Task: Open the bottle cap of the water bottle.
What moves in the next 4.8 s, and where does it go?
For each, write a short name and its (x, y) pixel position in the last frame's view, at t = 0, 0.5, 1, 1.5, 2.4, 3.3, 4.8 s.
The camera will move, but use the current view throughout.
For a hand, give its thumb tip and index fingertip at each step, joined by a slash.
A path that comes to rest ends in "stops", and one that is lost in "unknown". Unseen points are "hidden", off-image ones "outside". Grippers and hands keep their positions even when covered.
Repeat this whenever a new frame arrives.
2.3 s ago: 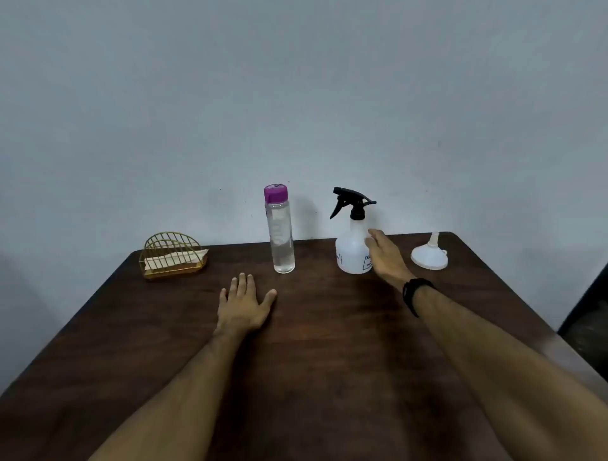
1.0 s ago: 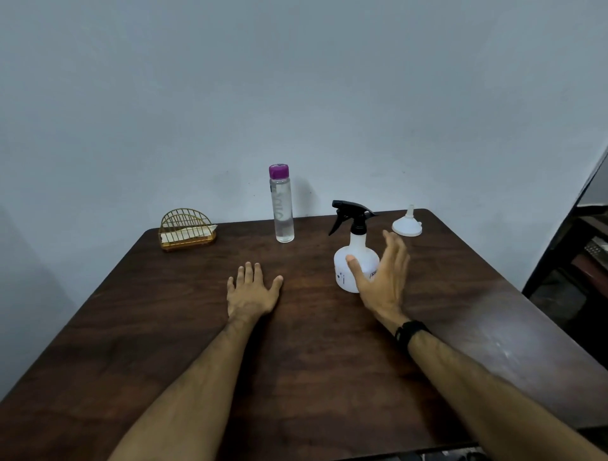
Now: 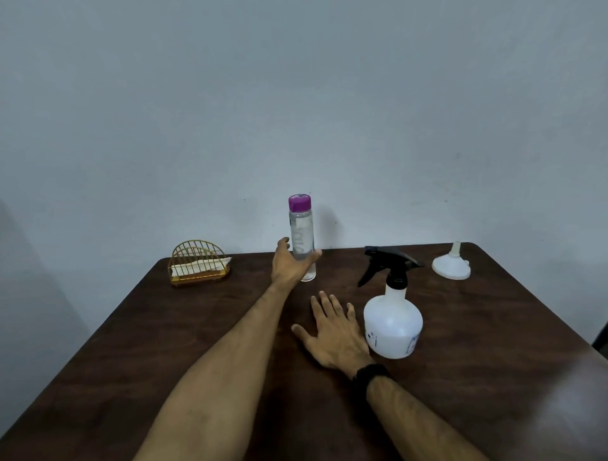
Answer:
clear water bottle: (303, 243) (290, 275) (306, 320) (311, 316) (317, 317) stops
purple bottle cap: (299, 202) (286, 227) (302, 267) (307, 266) (301, 270) (313, 264) (313, 263)
left hand: (320, 251)/(289, 242) (303, 288)/(290, 278) (325, 342)/(304, 310) (307, 261)/(296, 234) (335, 264)/(278, 257) (308, 262)/(303, 237) (335, 264)/(311, 233)
right hand: (295, 322)/(315, 294) (297, 322)/(321, 287) (301, 355)/(300, 311) (288, 351)/(304, 313) (292, 349)/(311, 317) stops

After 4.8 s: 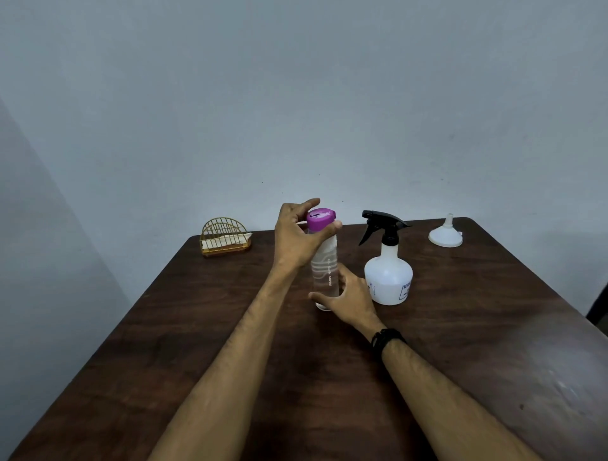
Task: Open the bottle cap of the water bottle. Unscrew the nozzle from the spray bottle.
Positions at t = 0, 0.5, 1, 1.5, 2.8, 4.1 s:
purple bottle cap: (321, 220) (319, 217) (270, 220) (287, 295) stops
white spray bottle: (389, 278) (389, 278) (389, 278) (389, 278) (382, 278) (395, 291)
black spray nozzle with tube: (385, 222) (385, 222) (385, 222) (385, 222) (385, 224) (386, 236)
left hand: (339, 223)/(319, 200) (329, 226)/(312, 199) (283, 217)/(269, 205) (297, 300)/(281, 279) (306, 293)/(291, 278) (400, 262)/(373, 248)
right hand: (308, 293)/(323, 270) (307, 293)/(323, 271) (308, 295)/(323, 269) (307, 295)/(324, 269) (369, 277)/(390, 256) (373, 299)/(399, 277)

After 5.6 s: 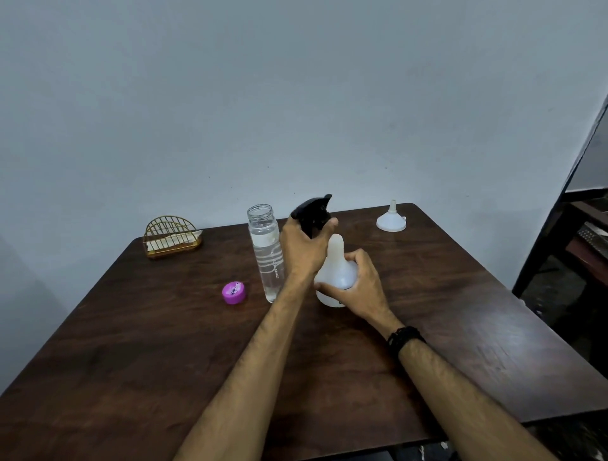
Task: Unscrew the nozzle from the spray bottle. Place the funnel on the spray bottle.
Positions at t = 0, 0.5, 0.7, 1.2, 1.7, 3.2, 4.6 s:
white spray bottle: (335, 277) (334, 277) (336, 277) (335, 278) (336, 277) (340, 273) (341, 265)
black spray nozzle with tube: (312, 212) (228, 143) (192, 171) (204, 278) (212, 291) stops
white funnel: (391, 220) (391, 220) (391, 220) (391, 220) (391, 220) (391, 220) (372, 246)
left hand: (334, 218)/(321, 215) (259, 152)/(253, 146) (220, 185)/(214, 178) (218, 290)/(209, 283) (222, 285)/(198, 292) (364, 272)/(325, 254) (360, 270)/(329, 250)
right hand: (317, 284)/(343, 261) (316, 287)/(341, 262) (318, 288)/(343, 263) (317, 288)/(344, 264) (318, 287)/(345, 261) (392, 245)/(411, 238) (361, 257)/(376, 237)

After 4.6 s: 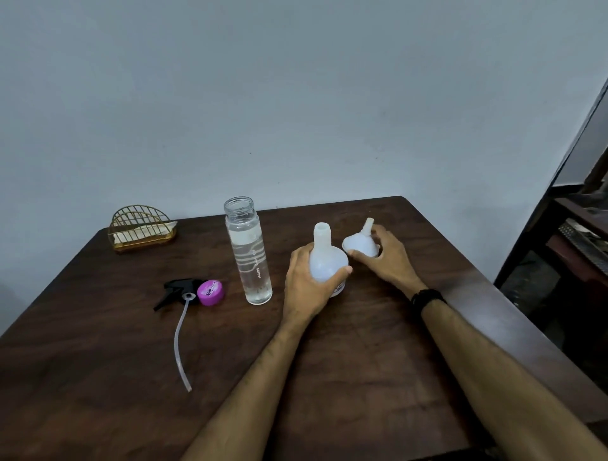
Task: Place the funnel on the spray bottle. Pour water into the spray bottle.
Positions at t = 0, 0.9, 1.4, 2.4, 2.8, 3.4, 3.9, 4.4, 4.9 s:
clear water bottle: (249, 253) (249, 253) (249, 253) (249, 253) (269, 259) (323, 233) (313, 218) (323, 215) (327, 211)
white spray bottle: (328, 263) (328, 269) (324, 279) (256, 320) (260, 315) (276, 295) stops
white funnel: (361, 242) (342, 205) (316, 220) (228, 254) (235, 246) (256, 229) stops
left hand: (348, 269)/(316, 246) (349, 274)/(320, 251) (345, 286)/(314, 264) (240, 277)/(241, 275) (240, 267)/(244, 265) (257, 251)/(258, 247) (262, 246)/(269, 251) stops
right hand: (349, 254)/(365, 232) (342, 170)/(340, 207) (303, 196)/(324, 215) (242, 263)/(263, 221) (255, 253)/(269, 226) (309, 234)/(324, 202) (311, 229)/(306, 187) (321, 226)/(308, 184) (325, 221)/(309, 183)

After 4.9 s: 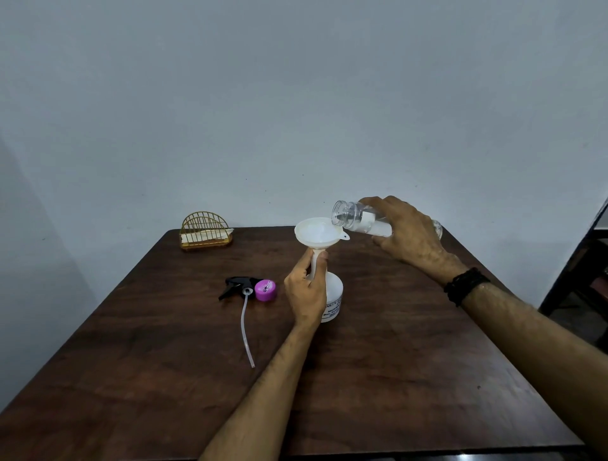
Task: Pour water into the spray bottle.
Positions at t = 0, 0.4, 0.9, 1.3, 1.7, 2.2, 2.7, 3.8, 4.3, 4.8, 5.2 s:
clear water bottle: (386, 222) (387, 221) (388, 219) (389, 217) (390, 215) (390, 212) (390, 210) (386, 206) (387, 203) stops
right hand: (374, 235)/(364, 201) (379, 233)/(364, 200) (381, 234)/(364, 199) (382, 231)/(365, 197) (384, 228)/(365, 195) (383, 226)/(365, 193) (384, 225)/(366, 192) (388, 221)/(363, 190) (386, 218)/(363, 189) stops

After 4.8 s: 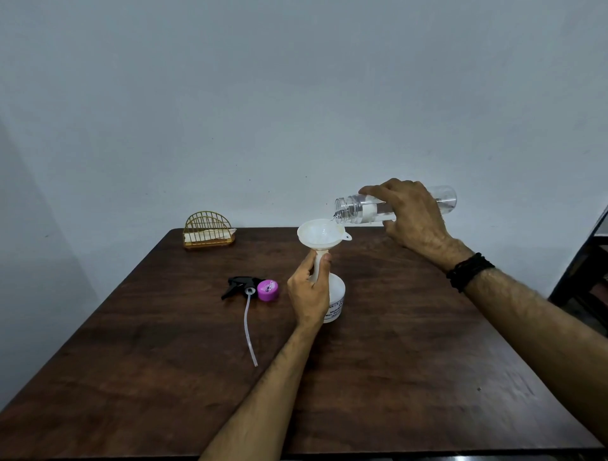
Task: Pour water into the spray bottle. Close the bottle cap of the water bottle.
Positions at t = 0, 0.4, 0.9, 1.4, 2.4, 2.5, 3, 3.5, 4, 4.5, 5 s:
clear water bottle: (394, 204) (394, 203) (394, 200) (395, 196) (385, 178) (386, 179) (392, 234) (393, 262) (392, 263) (392, 264) (394, 269)
purple bottle cap: (268, 290) (268, 290) (268, 290) (268, 290) (268, 290) (268, 290) (268, 290) (273, 291) (278, 292) (265, 228) (411, 220)
left hand: (325, 255)/(325, 248) (325, 256)/(327, 249) (324, 255)/(323, 248) (324, 255)/(326, 253) (324, 255)/(323, 251) (324, 255)/(323, 251) (325, 255)/(327, 252) (284, 258)/(284, 250) (275, 296)/(272, 280) (271, 216)/(265, 217) (423, 224)/(402, 201)
right hand: (389, 220)/(366, 192) (391, 218)/(366, 191) (393, 212)/(365, 187) (396, 209)/(365, 185) (386, 186)/(350, 182) (387, 188)/(351, 182) (372, 241)/(388, 214) (374, 267)/(392, 246) (374, 270)/(391, 251) (374, 274)/(395, 252) (374, 277)/(396, 255)

